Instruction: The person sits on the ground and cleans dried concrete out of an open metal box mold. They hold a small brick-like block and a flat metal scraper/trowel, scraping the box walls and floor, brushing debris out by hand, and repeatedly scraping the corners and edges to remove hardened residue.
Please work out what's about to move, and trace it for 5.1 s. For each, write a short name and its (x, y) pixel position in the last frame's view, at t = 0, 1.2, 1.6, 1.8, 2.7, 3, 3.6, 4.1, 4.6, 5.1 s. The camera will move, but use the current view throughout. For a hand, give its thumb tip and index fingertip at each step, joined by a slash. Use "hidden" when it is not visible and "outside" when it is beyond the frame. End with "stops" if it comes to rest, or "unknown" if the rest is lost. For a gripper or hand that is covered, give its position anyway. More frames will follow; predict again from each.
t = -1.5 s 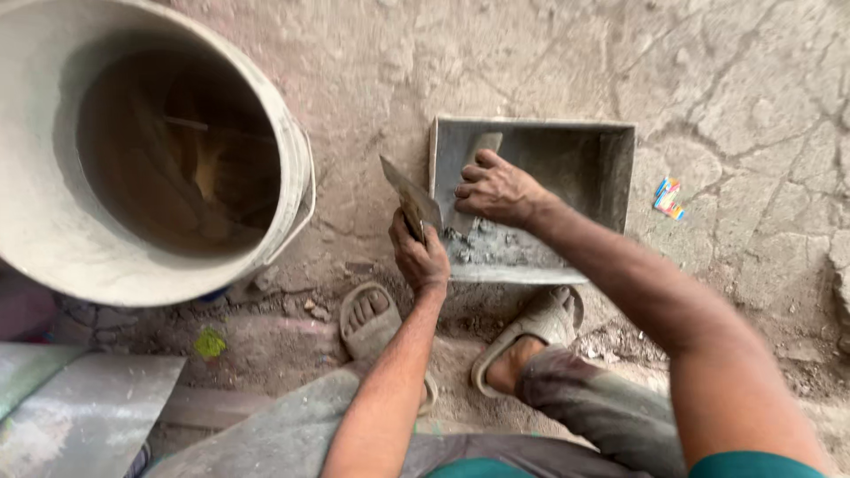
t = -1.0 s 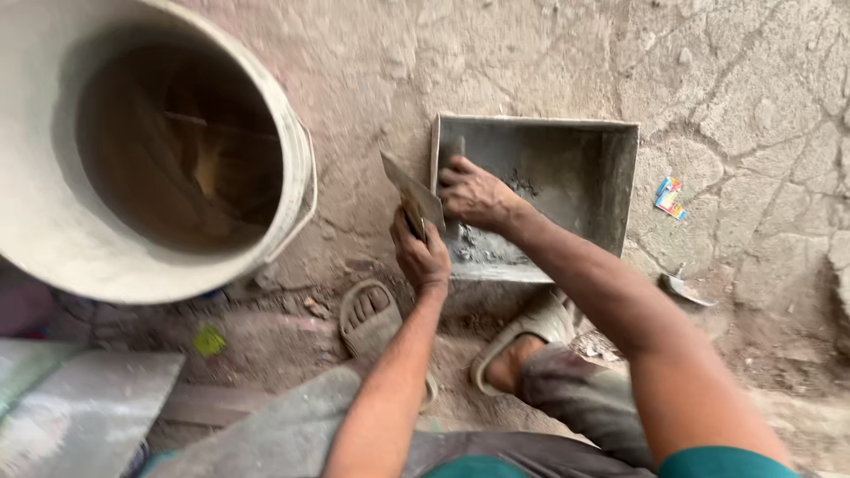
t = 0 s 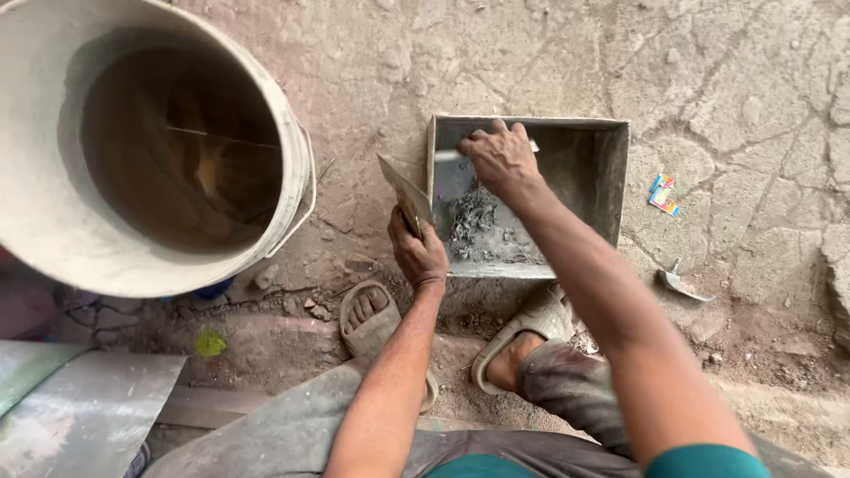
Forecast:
open metal box mold: (527, 197) (529, 196) (531, 194) (531, 193) (531, 193) (530, 193) (508, 197) stops
wide putty knife with wooden handle: (406, 199) (410, 195) (412, 195) (413, 195) (413, 195) (415, 196) (428, 195) (713, 383) (688, 425) (682, 428)
flat rectangular metal scraper plate: (481, 150) (489, 141) (499, 208) (520, 178) (482, 240) (483, 239) (711, 320) (746, 434) (698, 386) (713, 418)
left hand: (421, 218)/(395, 203) (423, 220)/(399, 206) (426, 216)/(400, 204) (426, 216)/(401, 204) (423, 218)/(400, 206) (429, 219)/(399, 205) (446, 219)/(411, 195) (655, 376)/(710, 354) (668, 410)/(692, 408) (665, 413)/(685, 406)
right hand: (480, 158)/(467, 153) (499, 144)/(489, 140) (496, 196)/(498, 206) (517, 182)/(516, 156) (467, 254)/(463, 225) (469, 253)/(464, 234) (712, 323)/(704, 293) (772, 439)/(762, 425) (697, 400)/(682, 394) (701, 439)/(696, 432)

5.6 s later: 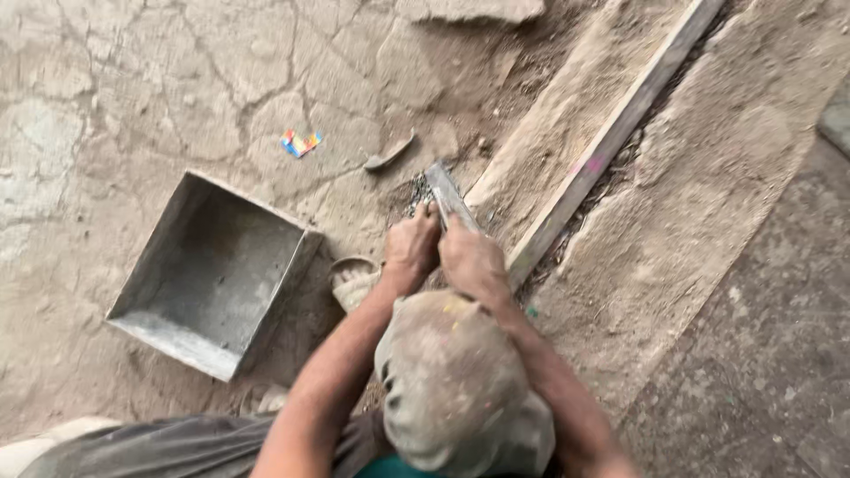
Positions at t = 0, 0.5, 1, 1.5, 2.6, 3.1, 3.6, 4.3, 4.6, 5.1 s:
open metal box mold: (212, 274) (212, 274) (212, 274) (212, 274) (212, 274) (212, 274) (212, 274) (230, 264) (236, 276) (235, 272)
wide putty knife with wooden handle: (440, 210) (453, 200) (442, 217) (438, 221) (404, 199) (407, 201) (159, 225) (98, 278) (188, 362) (232, 315)
flat rectangular metal scraper plate: (452, 199) (487, 211) (483, 194) (502, 212) (516, 219) (415, 191) (341, 119) (315, 232) (244, 142) (236, 193)
left hand: (438, 239)/(429, 213) (459, 245)/(458, 255) (448, 264)/(446, 248) (442, 266)/(443, 263) (393, 240)/(367, 203) (403, 238)/(388, 217) (204, 255)/(157, 259) (148, 302)/(113, 292) (212, 373)/(223, 362) (245, 322)/(216, 339)
right hand: (465, 225)/(475, 231) (492, 244)/(503, 218) (489, 216)/(494, 214) (510, 219)/(503, 221) (514, 254)/(515, 239) (433, 201)/(423, 182) (338, 117)/(342, 108) (318, 222)/(313, 220) (246, 145)/(249, 128) (245, 198)/(244, 189)

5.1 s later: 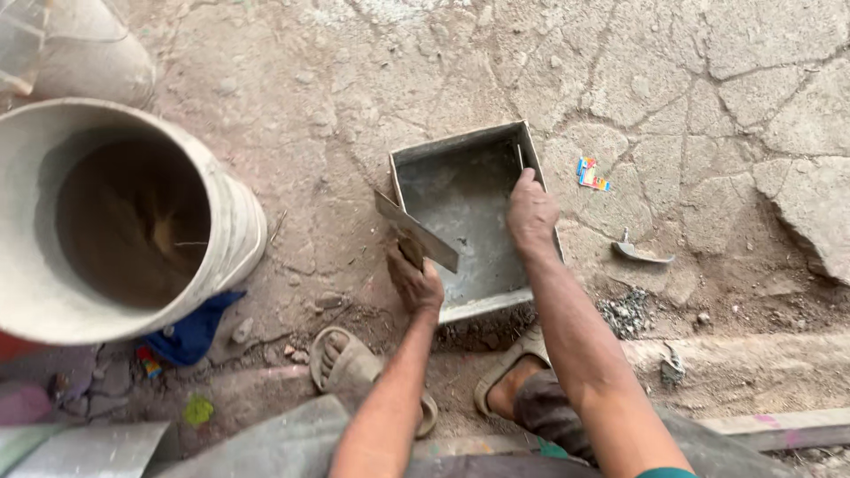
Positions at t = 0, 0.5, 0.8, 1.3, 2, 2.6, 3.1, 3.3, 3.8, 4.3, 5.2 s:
open metal box mold: (473, 222) (472, 223) (473, 219) (471, 221) (472, 217) (468, 214) (468, 214) (468, 211) (456, 213) (438, 224) (437, 226)
wide putty knife with wooden handle: (416, 236) (403, 241) (407, 240) (403, 240) (410, 241) (405, 232) (404, 230) (400, 230) (392, 247) (364, 264) (383, 261)
flat rectangular metal scraper plate: (521, 165) (498, 156) (491, 153) (494, 153) (470, 175) (476, 190) (484, 186) (478, 207) (459, 224) (493, 198) (493, 179)
left hand: (418, 251)/(386, 239) (412, 261)/(390, 246) (412, 257)/(391, 244) (410, 253)/(389, 242) (414, 251)/(397, 240) (414, 253)/(395, 240) (417, 254)/(396, 241) (413, 251)/(395, 241) (401, 255)/(379, 252) (381, 268)/(352, 286) (391, 263)/(362, 278)
right hand: (525, 176)/(529, 168) (511, 176)/(512, 159) (502, 169)/(505, 153) (503, 161)/(502, 154) (480, 168)/(467, 168) (482, 192)/(467, 182) (496, 195)/(473, 178) (493, 214)/(474, 192) (477, 248)/(470, 232) (521, 213)/(509, 205) (520, 180)/(522, 180)

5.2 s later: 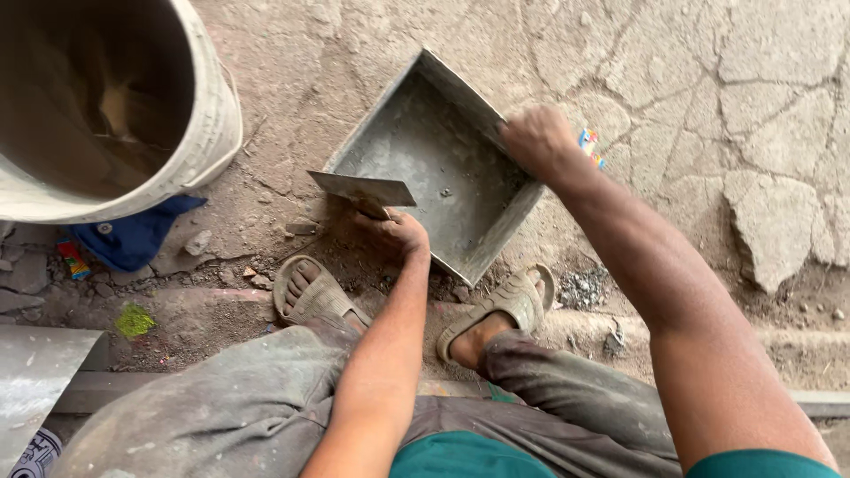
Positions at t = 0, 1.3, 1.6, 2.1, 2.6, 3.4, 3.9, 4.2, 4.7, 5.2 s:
open metal box mold: (432, 166) (437, 165) (431, 164) (432, 164) (435, 165) (469, 192) (457, 193) (460, 194) (472, 194) (475, 193)
wide putty knife with wooden handle: (364, 193) (369, 193) (364, 193) (346, 194) (345, 192) (359, 178) (366, 176) (366, 178) (379, 178) (383, 176)
flat rectangular metal scraper plate: (494, 130) (500, 141) (481, 138) (479, 151) (506, 197) (520, 164) (508, 175) (518, 161) (459, 133) (452, 210)
left hand: (372, 197)/(338, 207) (375, 197)/(339, 205) (372, 200)/(340, 206) (354, 196)/(318, 204) (370, 201)/(359, 205) (376, 197)/(358, 195) (369, 197)/(348, 188) (373, 200)/(352, 187) (381, 204)/(359, 191) (386, 201)/(363, 189)
right hand: (522, 137)/(523, 137) (524, 148)/(534, 147) (514, 145)/(511, 141) (498, 170)/(491, 152) (504, 216)/(507, 206) (529, 176)/(537, 165) (514, 190)/(520, 180) (514, 187)/(520, 169) (482, 136)/(465, 137) (483, 219)/(463, 211)

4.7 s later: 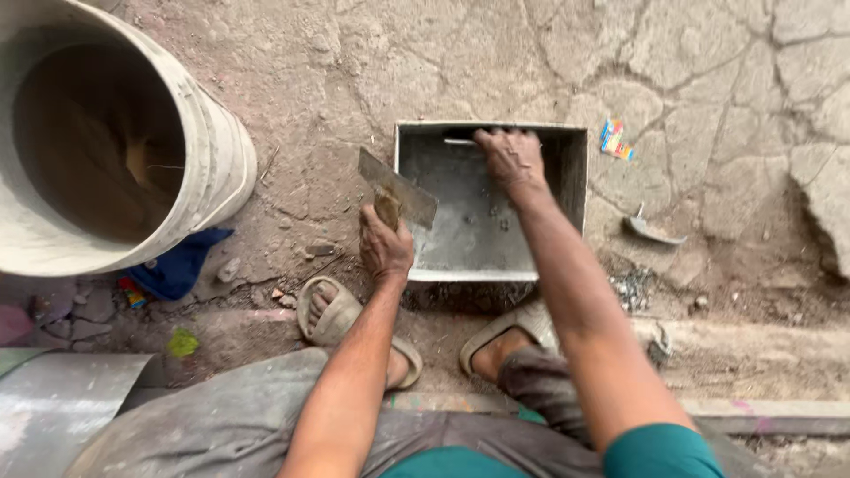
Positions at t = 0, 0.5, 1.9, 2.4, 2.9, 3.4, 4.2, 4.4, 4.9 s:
wide putty knife with wooden handle: (394, 193) (398, 191) (394, 196) (396, 198) (398, 198) (398, 190) (650, 320) (648, 291) (625, 288)
flat rectangular metal scraper plate: (471, 139) (472, 217) (452, 226) (450, 213) (458, 256) (481, 247) (671, 271) (677, 289) (675, 304)
left hand: (399, 218)/(376, 208) (403, 215)/(380, 205) (403, 223)/(375, 207) (403, 224)/(376, 209) (406, 221)/(375, 207) (405, 218)/(371, 203) (605, 329)/(642, 294) (595, 322)/(611, 300) (581, 310)/(608, 275)
right hand: (495, 140)/(479, 142) (505, 224)/(484, 218) (457, 221)/(449, 221) (449, 221)/(458, 212) (443, 258)/(452, 253) (467, 249)/(465, 228) (689, 295)/(691, 286) (658, 317)/(670, 308) (680, 356)/(682, 346)

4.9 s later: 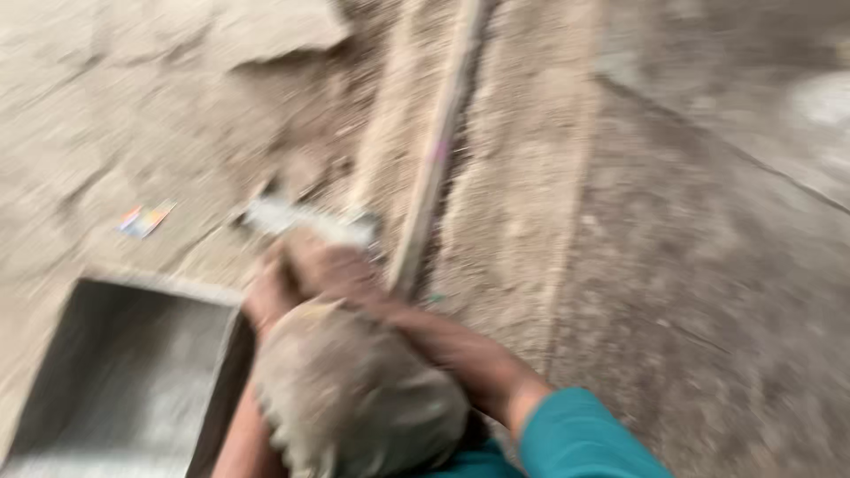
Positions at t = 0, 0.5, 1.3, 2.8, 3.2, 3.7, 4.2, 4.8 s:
open metal box mold: (126, 381) (126, 381) (126, 381) (156, 365) (152, 365) (166, 355) (161, 351) (150, 355)
wide putty knife with wooden handle: (303, 228) (298, 218) outside (137, 455) (141, 461) (151, 453) (147, 450) (137, 452)
flat rectangular metal scraper plate: (280, 218) (280, 232) (171, 240) (165, 330) (126, 342) (143, 289) (144, 270) (108, 373)
left hand: (316, 273)/(287, 241) (326, 266)/(326, 260) outside (166, 450)/(149, 470) (170, 457)/(144, 473) (181, 450)/(159, 466) (174, 444)/(155, 460) (170, 447)/(147, 463)
right hand: (301, 242)/(302, 232) (327, 251)/(321, 229) (155, 246)/(153, 217) (193, 328)/(179, 310) (142, 338)/(135, 335) (157, 291)/(157, 287) (159, 285)/(160, 281) (106, 377)/(105, 388)

